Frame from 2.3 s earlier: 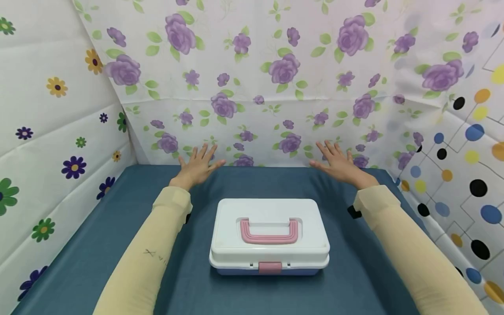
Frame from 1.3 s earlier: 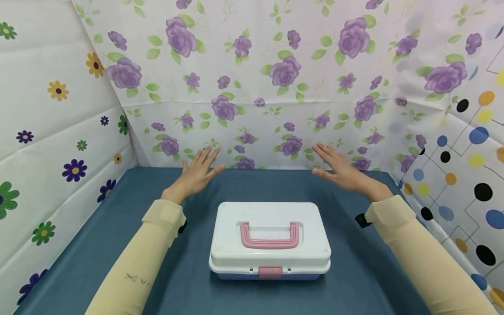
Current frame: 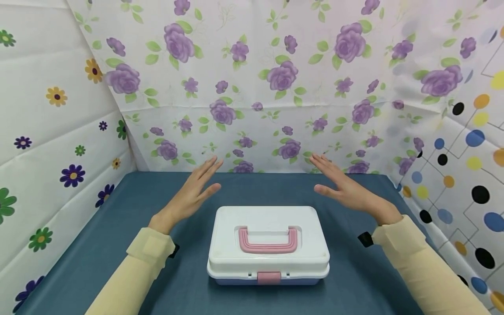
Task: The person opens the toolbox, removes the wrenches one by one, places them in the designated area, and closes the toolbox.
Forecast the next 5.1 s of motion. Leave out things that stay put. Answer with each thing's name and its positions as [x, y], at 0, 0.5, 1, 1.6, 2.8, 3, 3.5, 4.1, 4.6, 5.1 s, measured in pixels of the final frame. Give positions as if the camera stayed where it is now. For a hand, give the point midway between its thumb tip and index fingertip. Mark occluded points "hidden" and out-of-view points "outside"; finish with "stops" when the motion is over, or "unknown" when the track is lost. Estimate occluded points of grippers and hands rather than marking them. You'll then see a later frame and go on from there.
left hand: [219, 173] [223, 175] [223, 184] [232, 204] [238, 244] [238, 247] [235, 254] stops
right hand: [307, 173] [306, 176] [303, 183] [302, 191] [296, 211] [296, 214] [296, 220] [293, 230] [288, 240] [283, 251]

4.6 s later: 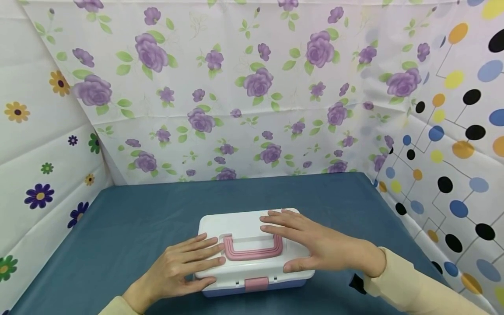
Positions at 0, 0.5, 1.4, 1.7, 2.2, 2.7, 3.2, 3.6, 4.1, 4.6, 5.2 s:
right hand: [271, 244] [266, 255] [258, 279] [255, 288] [252, 311] [249, 310] [248, 307] [246, 311] [247, 306] [247, 311] [245, 311]

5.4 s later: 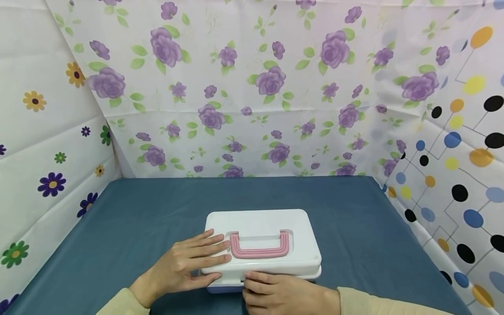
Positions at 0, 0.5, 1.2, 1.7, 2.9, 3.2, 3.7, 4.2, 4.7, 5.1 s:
right hand: [250, 310] [251, 310] outside outside outside outside outside [269, 266] [288, 245] [299, 246]

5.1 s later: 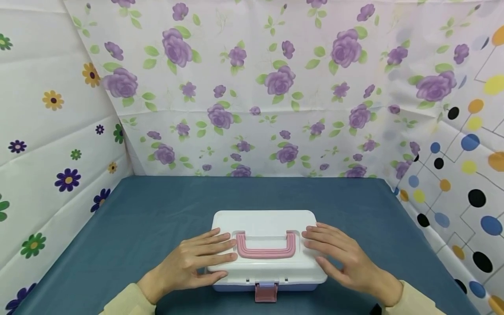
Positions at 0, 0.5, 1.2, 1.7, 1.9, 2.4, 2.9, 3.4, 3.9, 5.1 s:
left hand: [228, 260] [228, 261] [228, 262] [227, 260] [227, 254] [227, 243] [227, 238] [227, 235] [226, 239] [225, 244]
right hand: [306, 247] [303, 257] [302, 260] [303, 257] [302, 251] [303, 241] [301, 233] [302, 228] [302, 222] [302, 219]

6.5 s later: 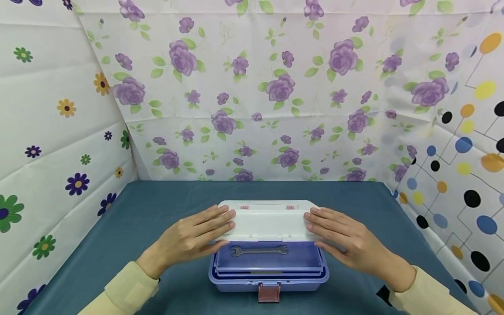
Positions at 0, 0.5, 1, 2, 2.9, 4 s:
left hand: [229, 231] [229, 230] [228, 222] [227, 209] [226, 204] [228, 193]
right hand: [308, 233] [309, 233] [308, 225] [306, 212] [305, 205] [301, 192]

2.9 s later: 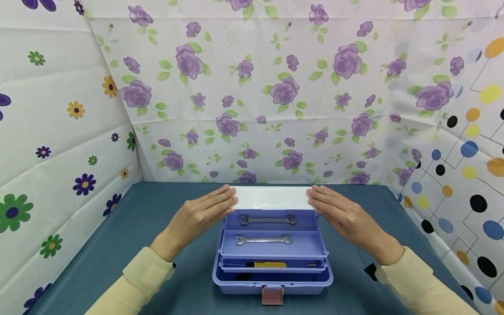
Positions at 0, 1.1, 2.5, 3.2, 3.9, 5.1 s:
left hand: [230, 205] [233, 194] [234, 188] [221, 183] [221, 194] [222, 191]
right hand: [309, 207] [306, 195] [305, 188] [305, 185] [303, 183] [317, 180]

